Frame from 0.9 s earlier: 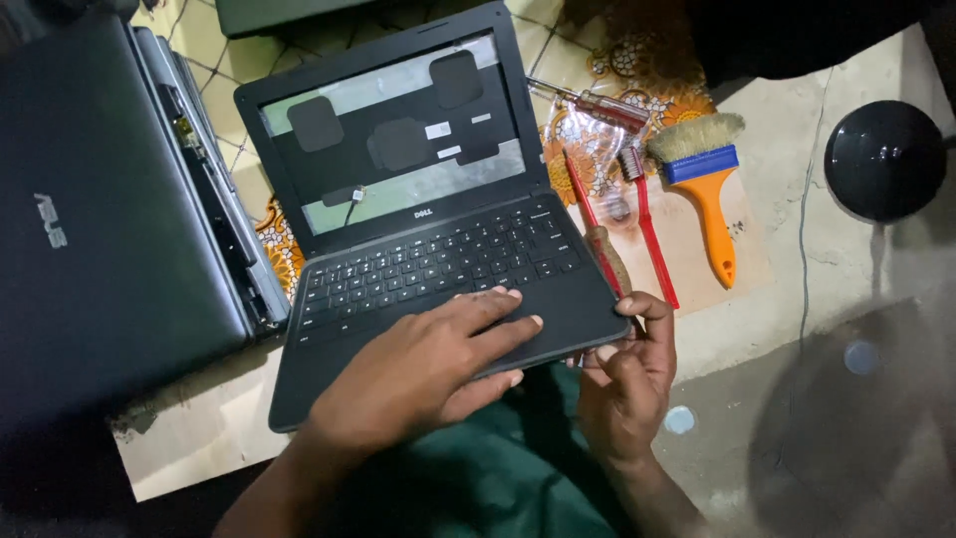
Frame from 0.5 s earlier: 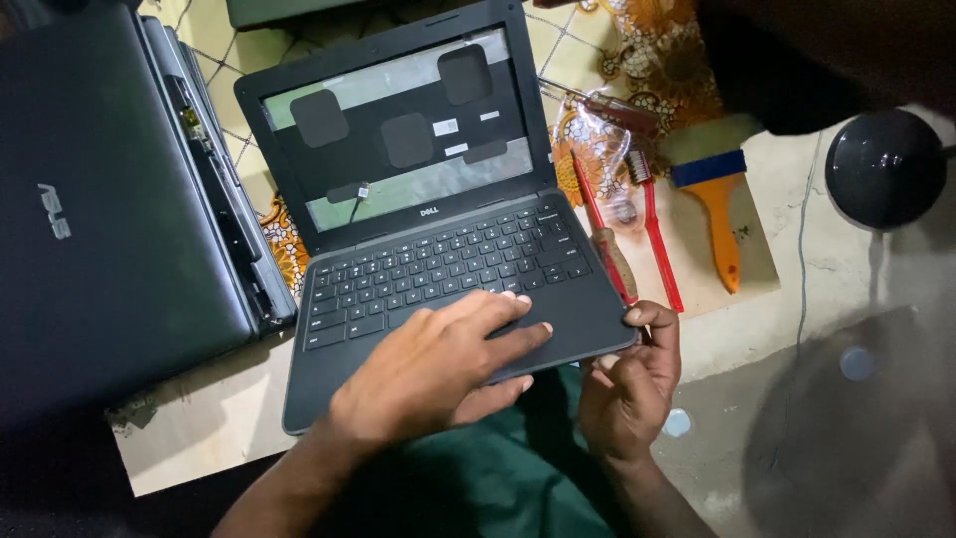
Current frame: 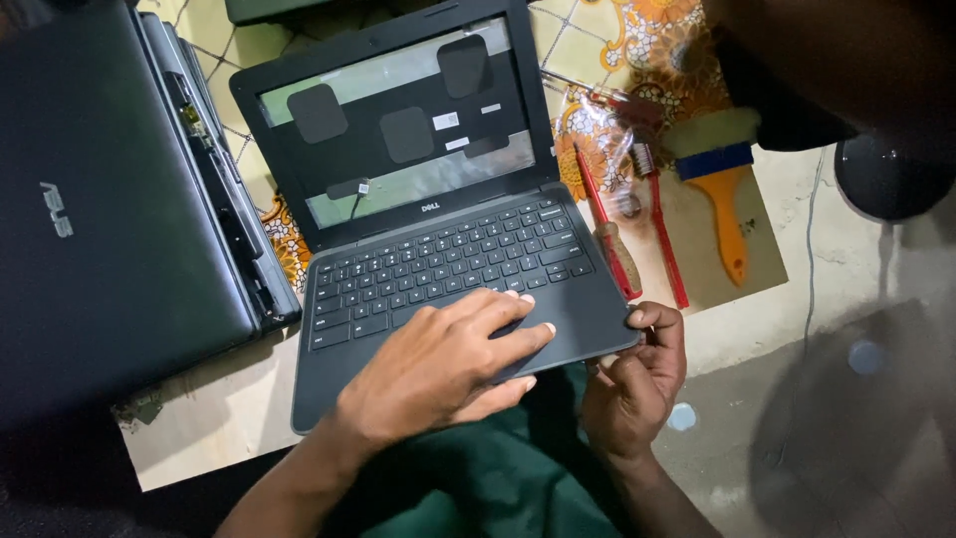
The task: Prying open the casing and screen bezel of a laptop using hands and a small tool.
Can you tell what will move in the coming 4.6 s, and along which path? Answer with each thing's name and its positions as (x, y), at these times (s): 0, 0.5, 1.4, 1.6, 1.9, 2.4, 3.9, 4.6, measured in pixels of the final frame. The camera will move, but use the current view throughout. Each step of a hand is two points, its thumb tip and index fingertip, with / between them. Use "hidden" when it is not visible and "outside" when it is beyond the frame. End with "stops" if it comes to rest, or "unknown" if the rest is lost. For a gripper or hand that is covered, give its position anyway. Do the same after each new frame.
black Dell laptop without screen panel: (435, 226) (433, 222) (431, 216) (424, 215) (421, 216) stops
left hand: (527, 385)/(543, 333) (533, 381)/(545, 326) (556, 362)/(553, 315) (553, 369)/(569, 269) (552, 378)/(568, 277) (548, 380)/(561, 287) (543, 374)/(566, 291) (441, 388)/(488, 326)
right hand: (609, 353)/(635, 327) (603, 359)/(631, 330) (614, 341)/(609, 280) (612, 340)/(610, 296) (608, 344)/(608, 307) (612, 335)/(613, 322) (599, 340)/(599, 306) (577, 318)/(583, 282)

